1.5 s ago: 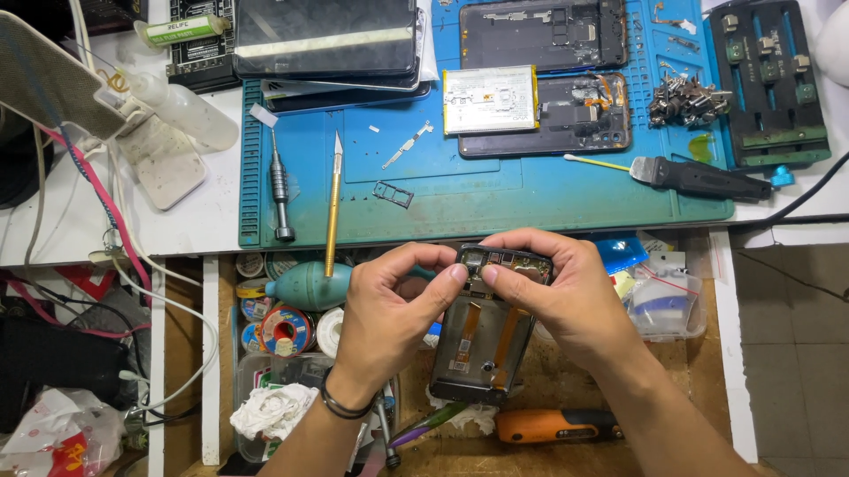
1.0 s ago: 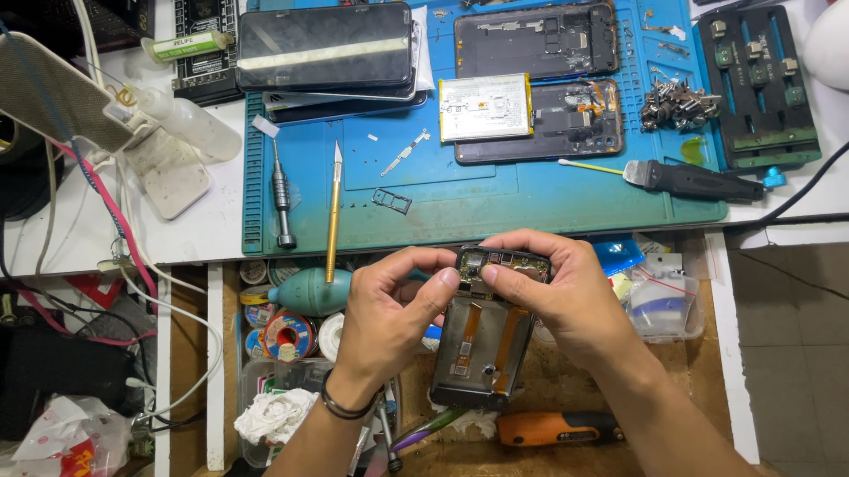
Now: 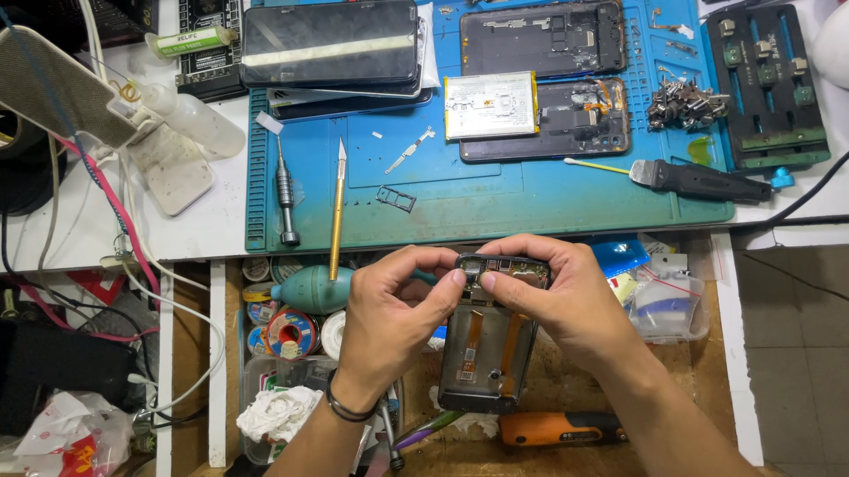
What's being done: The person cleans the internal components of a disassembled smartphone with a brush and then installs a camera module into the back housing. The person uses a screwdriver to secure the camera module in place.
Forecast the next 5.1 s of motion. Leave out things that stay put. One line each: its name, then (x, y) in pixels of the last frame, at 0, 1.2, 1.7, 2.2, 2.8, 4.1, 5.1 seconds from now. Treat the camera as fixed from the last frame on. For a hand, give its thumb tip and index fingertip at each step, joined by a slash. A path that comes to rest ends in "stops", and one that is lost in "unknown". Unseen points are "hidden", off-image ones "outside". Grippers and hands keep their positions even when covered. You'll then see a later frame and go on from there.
opened smartphone chassis with orange flex cables: (491, 334) (511, 295) (484, 333) (482, 336) (484, 335) (505, 368) (521, 378)
small black camera module: (495, 376) (505, 341) (486, 376) (484, 379) (486, 380) (519, 413) hidden
left hand: (457, 277)/(460, 264) (470, 280)/(486, 263) (456, 276)/(457, 242) (455, 277)/(456, 250) (455, 275)/(458, 249) (452, 303)/(469, 256) (458, 344)/(480, 283)
right hand: (476, 281)/(476, 260) (520, 242)/(520, 210) (477, 287)/(476, 256) (474, 289)/(471, 258) (476, 290)/(473, 258) (499, 296)/(480, 264) (522, 311)/(497, 286)

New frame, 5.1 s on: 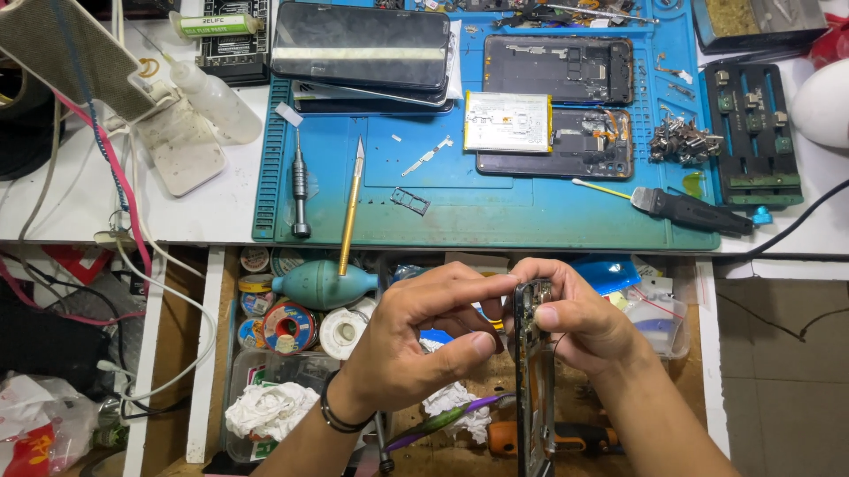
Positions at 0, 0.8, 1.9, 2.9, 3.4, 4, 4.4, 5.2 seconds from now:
opened smartphone chassis with orange flex cables: (535, 380) (520, 303) (520, 273) (521, 271) (511, 276) (506, 284) (491, 312) (495, 329)
small black camera module: hidden (515, 349) (526, 315) (524, 317) (522, 326) (522, 330) (430, 248) (438, 259)
left hand: (492, 340)/(513, 285) (482, 276)/(503, 262) (471, 253)/(459, 209) (517, 315)/(532, 306) (521, 320)/(516, 322) (521, 330)/(507, 327) (425, 253)/(422, 251) (435, 266)/(428, 260)
right hand: (541, 316)/(513, 292) (530, 253)/(529, 223) (614, 214)/(490, 230) (602, 230)/(486, 223) (583, 242)/(485, 230) (581, 241)/(479, 236) (541, 270)/(461, 266) (541, 285)/(451, 303)

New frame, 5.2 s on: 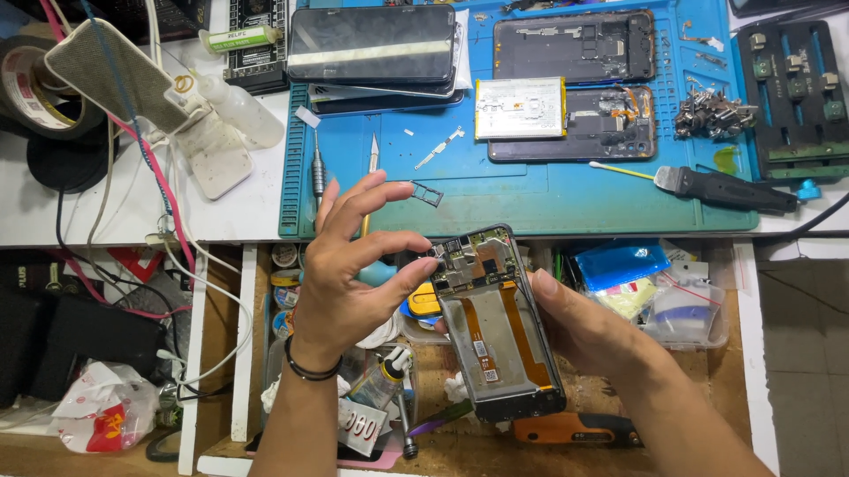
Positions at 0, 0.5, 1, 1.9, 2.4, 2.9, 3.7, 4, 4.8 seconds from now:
opened smartphone chassis with orange flex cables: (495, 322) (497, 320) (500, 331) (504, 316) (518, 283) (528, 256) (510, 316) (497, 339) (495, 347)
small black camera module: (436, 253) (438, 252) (438, 268) (451, 245) (494, 194) (529, 168) (515, 236) (492, 262) (486, 275)
left hand: (434, 261)/(426, 255) (406, 228)/(420, 223) (432, 257)/(436, 250) (441, 261)/(445, 229) (441, 260)/(464, 231) (467, 273)/(489, 240) (470, 271)/(482, 244) (473, 275)/(481, 256) (472, 275)/(479, 270)
right hand: (537, 277)/(453, 297) (543, 274)/(456, 289) (540, 285)/(452, 306) (565, 270)/(459, 281) (635, 243)/(499, 248) (660, 219)/(518, 229) (539, 241)/(509, 243) (510, 263)/(484, 267) (492, 276)/(481, 290)

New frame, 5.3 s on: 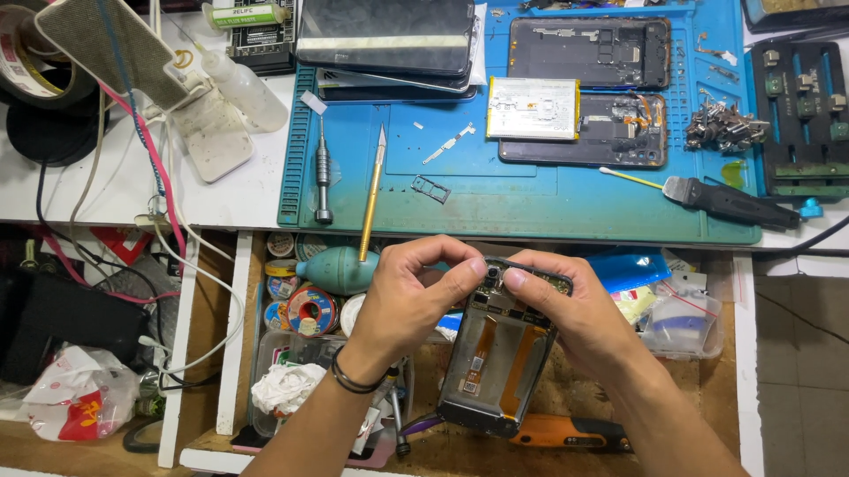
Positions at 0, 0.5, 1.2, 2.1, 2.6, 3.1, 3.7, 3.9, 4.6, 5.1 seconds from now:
opened smartphone chassis with orange flex cables: (503, 346) (504, 347) (504, 347) (522, 254) (459, 241) (456, 261) (503, 200) (498, 207) (487, 207) (486, 206)
small black camera module: (494, 274) (493, 274) (493, 276) (596, 191) (547, 214) (546, 301) (546, 289) (536, 296) (513, 293) (506, 294)
left hand: (478, 261)/(484, 264) (475, 262)/(483, 268) (477, 278)/(479, 273) (430, 223)/(478, 219) (351, 184)/(395, 154) (312, 183)/(381, 152) (500, 295)/(475, 195) (499, 295)/(476, 193) (499, 294)/(471, 197) (497, 289)/(468, 200)
right hand: (503, 268)/(490, 280) (505, 271)/(492, 285) (508, 271)/(495, 284) (634, 206)/(577, 207) (633, 209)/(523, 217) (526, 249)/(451, 259) (557, 238)/(506, 203) (550, 240)/(503, 201) (528, 246)/(488, 225) (522, 250)/(485, 231)

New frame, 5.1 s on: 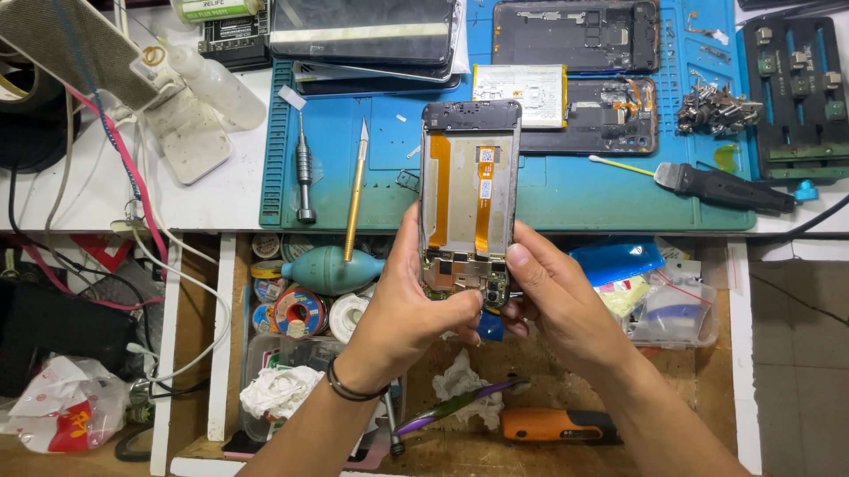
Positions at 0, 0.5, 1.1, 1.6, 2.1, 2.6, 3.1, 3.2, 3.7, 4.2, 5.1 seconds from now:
left hand: (481, 291)/(451, 199) (483, 290)/(449, 197) (480, 295)/(442, 190) (475, 298)/(443, 191) (473, 289)/(447, 196) (480, 283)/(443, 193) (482, 291)/(453, 198) (482, 290)/(456, 199) (486, 291)/(463, 206) (485, 295)/(465, 213) (480, 304)/(467, 205)
right hand: (506, 250)/(469, 231) (509, 255)/(471, 241) (495, 302)/(471, 235) (490, 309)/(468, 237) (493, 307)/(468, 237) (495, 305)/(469, 230) (496, 308)/(470, 232) (494, 307)/(469, 232) (496, 306)/(470, 236) (494, 309)/(470, 244) (494, 314)/(466, 244)

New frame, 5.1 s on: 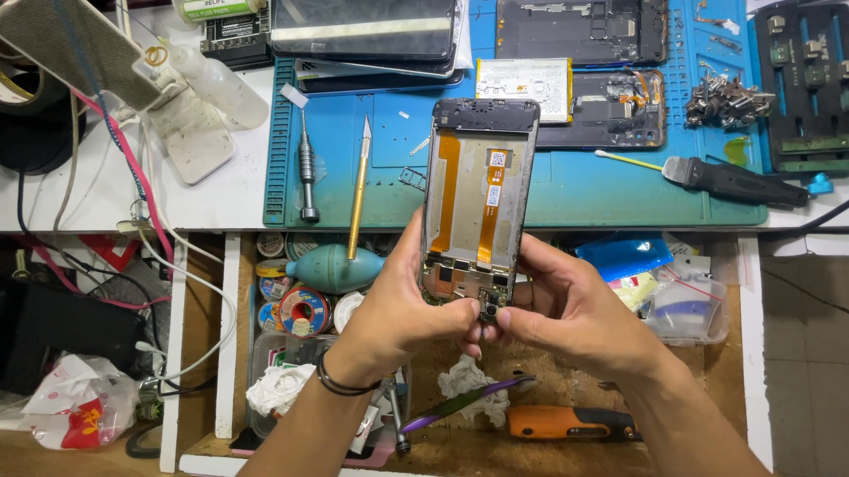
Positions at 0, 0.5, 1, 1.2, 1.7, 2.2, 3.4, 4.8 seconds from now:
left hand: (481, 305)/(468, 204) (488, 302)/(469, 198) (489, 296)/(460, 199) (488, 301)/(472, 209) (489, 296)/(466, 208) (492, 296)/(471, 210) (497, 297)/(474, 218) (493, 305)/(474, 210)

